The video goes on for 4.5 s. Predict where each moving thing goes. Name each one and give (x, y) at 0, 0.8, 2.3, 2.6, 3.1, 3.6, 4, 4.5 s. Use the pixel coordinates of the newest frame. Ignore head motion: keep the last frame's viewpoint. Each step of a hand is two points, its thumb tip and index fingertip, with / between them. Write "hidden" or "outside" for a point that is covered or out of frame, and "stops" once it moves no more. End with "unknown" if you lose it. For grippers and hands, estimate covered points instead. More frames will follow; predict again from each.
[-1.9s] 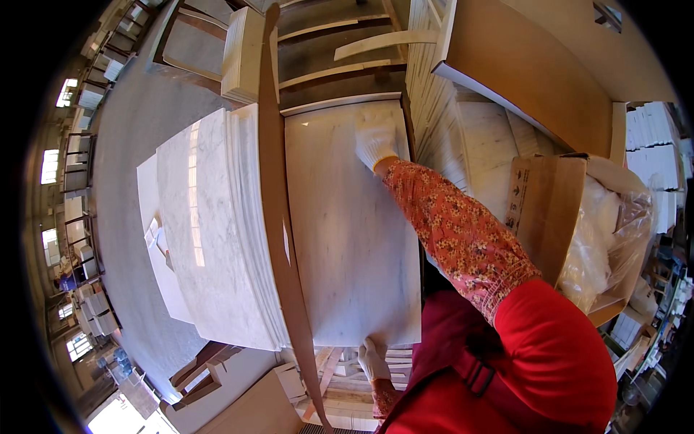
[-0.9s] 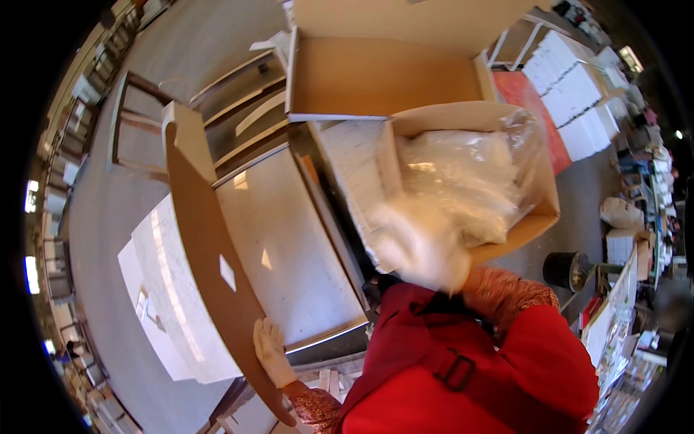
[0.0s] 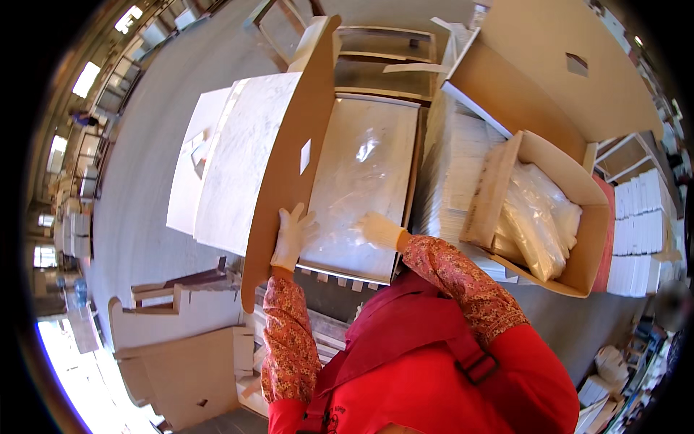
clear plastic sheet: (358, 190) (360, 213) (362, 183) (361, 192) (368, 198) (377, 199) (382, 198) hidden
flat cardboard box with white lid: (309, 179) (330, 180) (328, 141) (328, 141) (328, 141) (328, 141) (332, 194) (357, 190)
left hand: (286, 210)/(302, 207) (325, 251)/(321, 241) (357, 253)/(345, 233) (343, 268)/(328, 249) (372, 270)/(359, 254) (352, 268)/(332, 251) (353, 267)/(328, 253) (332, 304)/(321, 290)
right hand: (366, 239)/(359, 242) (355, 183)/(358, 165) (350, 149)/(347, 136) (354, 137)/(352, 124) (365, 164)/(356, 152) (400, 255)/(377, 256) (407, 285)/(397, 283) (412, 151)/(412, 148)

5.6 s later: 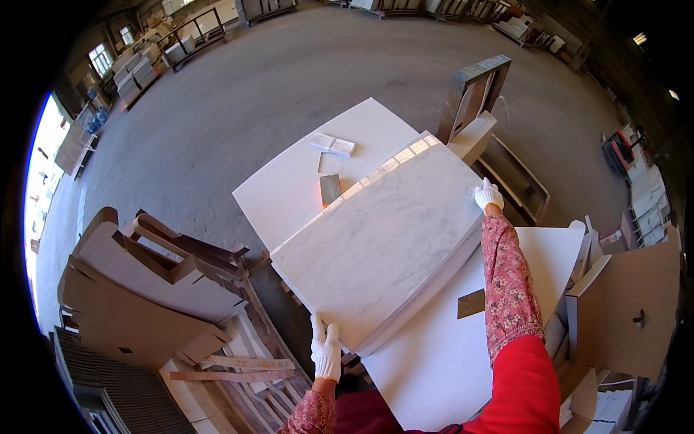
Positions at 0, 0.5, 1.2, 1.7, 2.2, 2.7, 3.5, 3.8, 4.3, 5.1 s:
white marble tile with grey veins: (380, 239) (377, 244) (381, 244) (388, 235) (304, 320) outside outside outside outside outside
left hand: (334, 326)/(320, 314) (309, 312)/(292, 307) (296, 297)/(279, 291) (290, 276)/(296, 281) (224, 416)/(239, 399) outside outside outside outside outside
right hand: (479, 187)/(487, 181) (471, 197)/(482, 205) (488, 210)/(498, 225) (501, 185)/(497, 191) (514, 284)/(492, 264) outside outside unknown

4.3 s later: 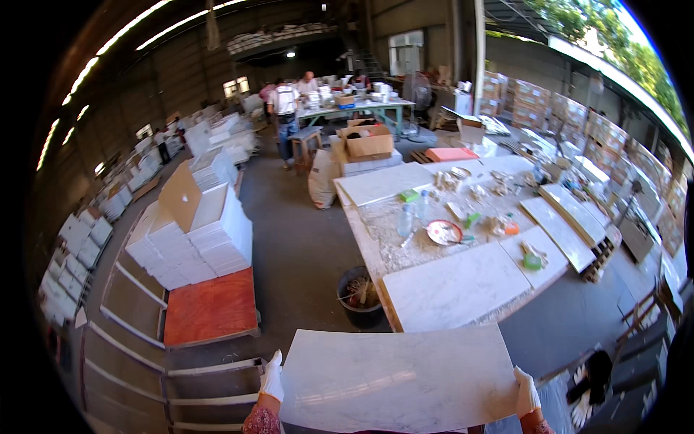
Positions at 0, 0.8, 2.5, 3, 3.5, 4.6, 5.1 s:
white marble tile with grey veins: (396, 378) (419, 331) (432, 342) (432, 342) (450, 336) (452, 337) (455, 331)
white glove used as a rag: (532, 252) (532, 252) (508, 259) (463, 285) (386, 321) (518, 288) (403, 341)
left hand: (280, 352)/(297, 359) (344, 320)/(347, 328) (541, 244)/(545, 238) (505, 274)/(509, 266) (364, 338)/(380, 343) (383, 334)/(394, 347) (370, 344)/(385, 350)
right hand: (520, 366)/(506, 367) (502, 296)/(507, 303) (495, 261)/(499, 251) (470, 286)/(469, 273) (387, 327)/(381, 314) (506, 284)/(516, 270) (395, 356)/(392, 341)

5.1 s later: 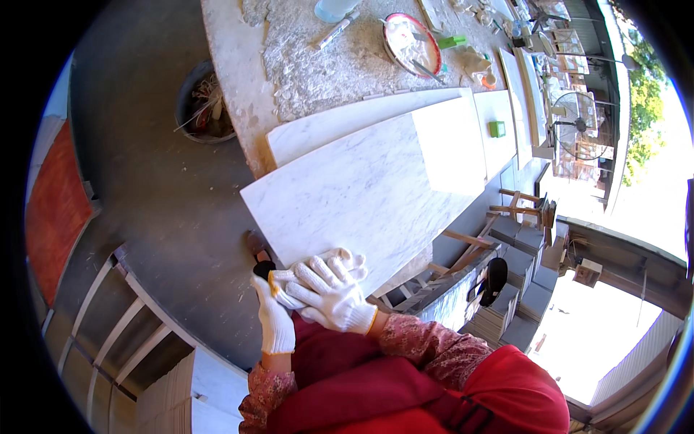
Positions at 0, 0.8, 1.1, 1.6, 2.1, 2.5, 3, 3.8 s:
white marble tile with grey veins: (363, 190) (359, 212) (376, 195) (385, 197) (375, 202) (358, 201) (370, 189) (387, 171)
white glove used as a rag: (314, 277) (444, 128) (327, 296) (448, 272) (426, 219) (460, 189) (482, 157) (508, 110)
left hand: (254, 275)/(275, 264) (301, 275)/(308, 274) (268, 257)/(306, 261) (307, 271)/(319, 272) (303, 274)/(310, 269) (294, 275)/(301, 274) (271, 277)/(249, 271) (323, 157)/(298, 133)
right hand: (305, 302)/(292, 273) (434, 130)/(440, 111) (334, 304)/(320, 287) (451, 261)/(455, 245) (422, 227)/(433, 205) (456, 189)/(466, 172) (479, 150)/(481, 139) (447, 239)/(438, 231)

